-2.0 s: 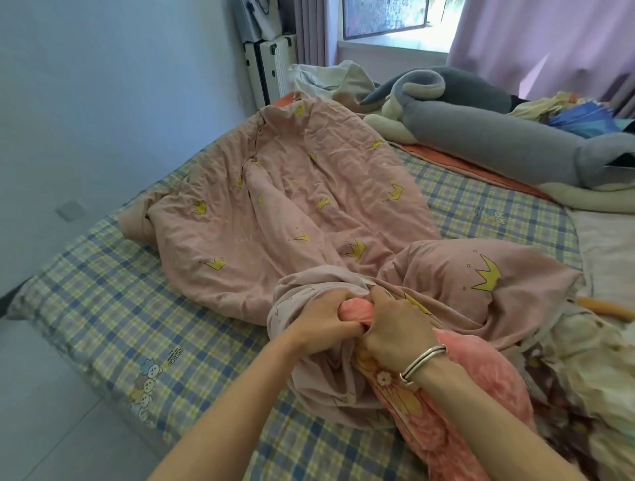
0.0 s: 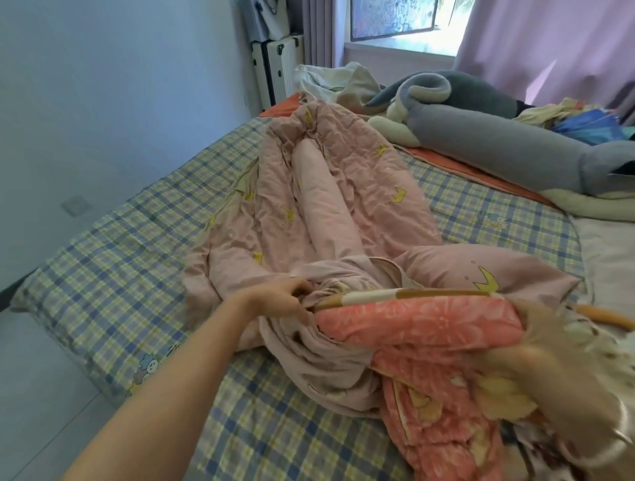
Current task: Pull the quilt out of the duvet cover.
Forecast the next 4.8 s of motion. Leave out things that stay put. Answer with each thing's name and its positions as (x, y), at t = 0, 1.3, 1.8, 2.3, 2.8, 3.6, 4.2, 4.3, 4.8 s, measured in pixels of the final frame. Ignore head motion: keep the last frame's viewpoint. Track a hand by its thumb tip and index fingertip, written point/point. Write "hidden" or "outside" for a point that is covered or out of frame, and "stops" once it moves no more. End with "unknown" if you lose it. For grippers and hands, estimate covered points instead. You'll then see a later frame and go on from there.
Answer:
pink crown-print duvet cover: (322, 243) (322, 228) (334, 238) (335, 238) (333, 238) (339, 242) (331, 234) (329, 224) (324, 231)
coral floral and patchwork quilt: (446, 382) (418, 394) (439, 410) (445, 408) (462, 394) (445, 411) (426, 391) (418, 382) (381, 370)
left hand: (316, 323)/(319, 295) (289, 299)/(273, 283) (319, 306)/(306, 281) (321, 307)/(317, 304) (287, 285)/(291, 278) (367, 333)/(355, 303) (276, 320)/(281, 321) (290, 332)/(297, 340) (232, 264)/(240, 270)
right hand: (442, 358)/(442, 311) (354, 341)/(369, 338) (379, 361)/(390, 358) (438, 373)/(438, 336) (330, 337)/(340, 332) (393, 319)/(396, 281) (349, 296)/(349, 282) (327, 284)/(330, 271) (307, 303)/(308, 288)

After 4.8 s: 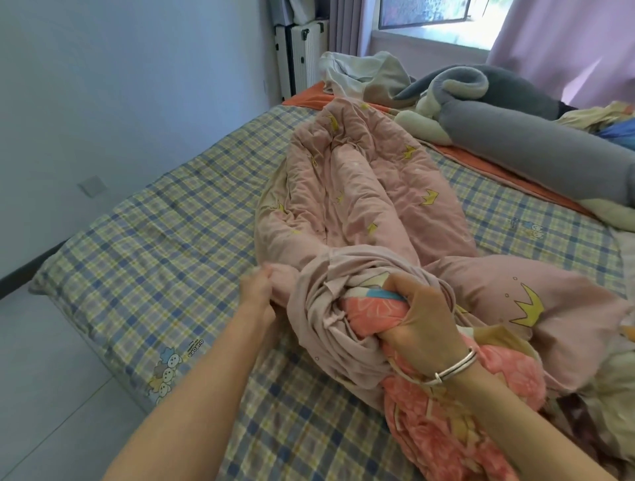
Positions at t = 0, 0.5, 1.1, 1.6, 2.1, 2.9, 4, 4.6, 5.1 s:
pink crown-print duvet cover: (367, 236) (354, 240) (364, 248) (364, 254) (375, 254) (368, 240) (361, 239) stops
coral floral and patchwork quilt: (466, 412) (417, 403) (459, 421) (469, 440) (492, 443) (464, 423) (465, 418) (432, 415) (445, 402)
left hand: (269, 265)/(275, 272) (150, 232)/(150, 232) (328, 312)/(317, 319) (363, 360)/(369, 302) (354, 333)/(358, 323) (358, 327)/(374, 302) (357, 351)/(300, 308) (283, 283)/(275, 268) (357, 357)/(325, 312)
right hand: (369, 321)/(377, 308) (383, 353)/(384, 329) (339, 372)/(338, 357) (294, 435)/(299, 411) (365, 408)/(382, 389) (341, 391)/(367, 357) (360, 381)/(378, 336) (437, 410)/(423, 349) (345, 373)/(371, 336)

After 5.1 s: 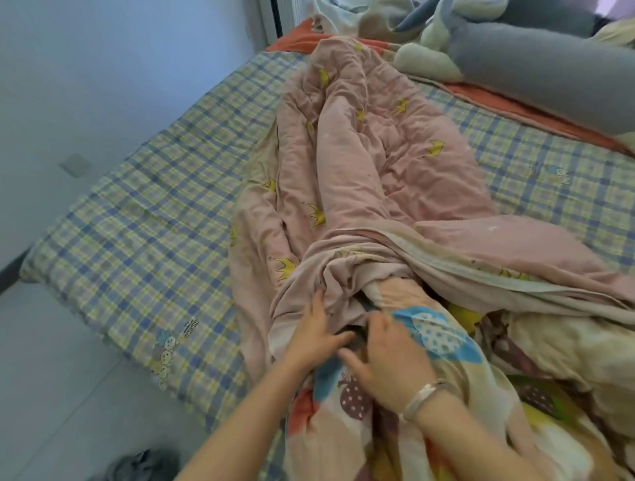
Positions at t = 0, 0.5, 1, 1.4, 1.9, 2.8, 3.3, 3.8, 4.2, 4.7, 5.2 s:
pink crown-print duvet cover: (357, 203) (361, 206) (360, 216) (363, 218) (356, 215) (349, 221) (347, 198) (348, 214) (345, 208) (339, 202) (341, 203)
coral floral and patchwork quilt: (456, 382) (474, 393) (475, 393) (488, 432) (492, 405) (458, 384) (469, 376) (436, 373) (433, 361) (427, 337) (432, 353)
left hand: (357, 333)/(320, 285) (346, 293)/(323, 278) (373, 360)/(348, 340) (377, 337)/(355, 358) (352, 347)/(359, 334) (330, 368)/(320, 345) (312, 317)/(316, 291) (287, 329)/(288, 307) (296, 278)/(291, 267) (290, 268)/(284, 260) (339, 246)/(333, 223)
right hand: (343, 354)/(371, 311) (380, 381)/(383, 383) (463, 307)/(449, 304) (382, 342)/(383, 319) (472, 265)/(472, 263) (374, 350)/(370, 319) (420, 280)/(402, 244) (427, 311)/(420, 283) (358, 329)/(385, 264) (357, 295)/(348, 276) (432, 264)/(433, 259)

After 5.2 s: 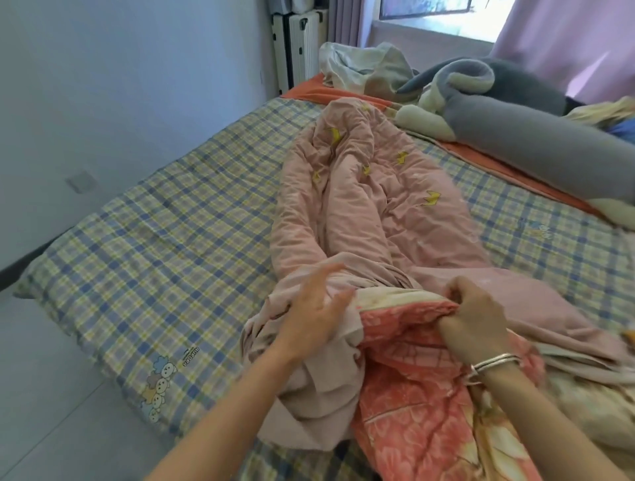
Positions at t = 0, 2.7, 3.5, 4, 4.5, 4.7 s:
pink crown-print duvet cover: (362, 248) (369, 243) (390, 251) (426, 264) (440, 269) (447, 267)
coral floral and patchwork quilt: (442, 392) (440, 405) (484, 455) outside (514, 477) (514, 477)
left hand: (361, 287)/(352, 265) (351, 292)/(343, 276) (509, 357)/(540, 327) (549, 389)/(541, 384) (527, 304)/(518, 312) (558, 324)/(557, 321)
right hand: (440, 308)/(442, 303) (349, 382)/(379, 376) (515, 400)/(560, 399) (475, 443)/(521, 403) (614, 457)/outside (606, 448)/outside

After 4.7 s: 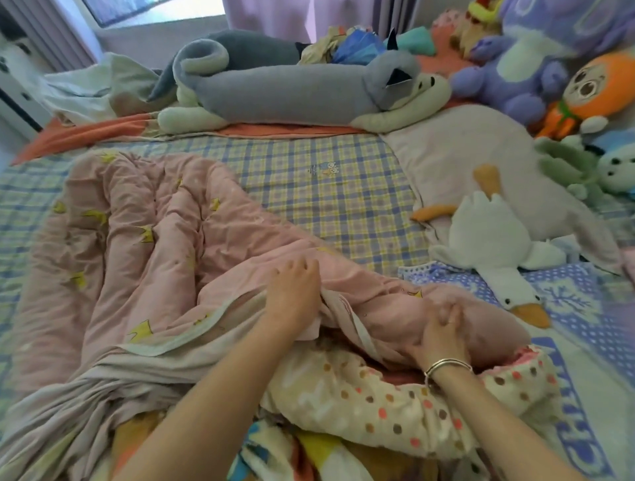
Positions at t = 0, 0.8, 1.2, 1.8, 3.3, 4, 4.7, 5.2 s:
pink crown-print duvet cover: (198, 283) (184, 252) (124, 283) (117, 318) (115, 304) (110, 317) (107, 325) (135, 292)
coral floral and patchwork quilt: (367, 412) (349, 338) (314, 380) (305, 451) (305, 466) (311, 469) (328, 431) (340, 449)
left hand: (308, 274)/(312, 268) (330, 133)/(339, 148) (252, 240)/(231, 255) (225, 306)/(221, 334) (149, 245)/(160, 243) (253, 279)/(251, 280) (286, 315)/(246, 297) (127, 285)/(132, 277)
right hand: (403, 338)/(429, 295) (339, 256)/(370, 238) (286, 314)/(290, 250) (223, 362)/(243, 328) (245, 367)/(260, 338) (353, 351)/(313, 374) (309, 341)/(347, 290) (386, 342)/(380, 311)

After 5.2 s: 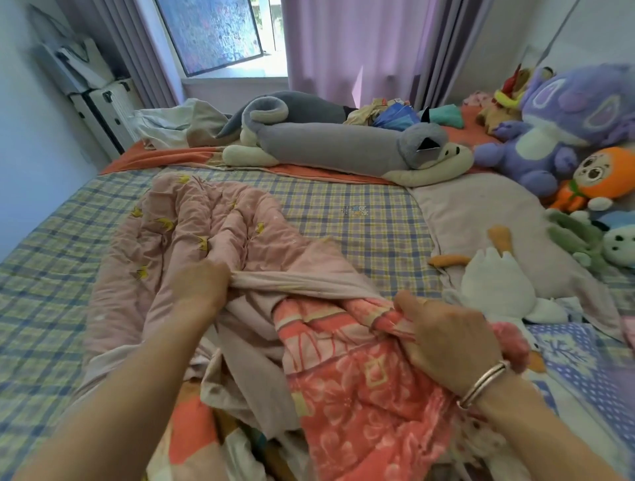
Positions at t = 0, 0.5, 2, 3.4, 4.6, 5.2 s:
pink crown-print duvet cover: (218, 278) (212, 288) (224, 282) (214, 265) (213, 269) (218, 278)
coral floral and patchwork quilt: (362, 397) (369, 403) (421, 368) (378, 342) (398, 324) (411, 368)
left hand: (217, 270)/(217, 267) (344, 303)/(324, 307) (316, 288)/(290, 251) (232, 203)/(234, 209) (333, 305)/(347, 270) (350, 265)/(337, 268)
right hand: (402, 329)/(400, 304) (395, 337)/(379, 348) (416, 322)/(389, 318) (449, 316)/(441, 330) (399, 295)/(400, 241) (338, 316)/(365, 258)

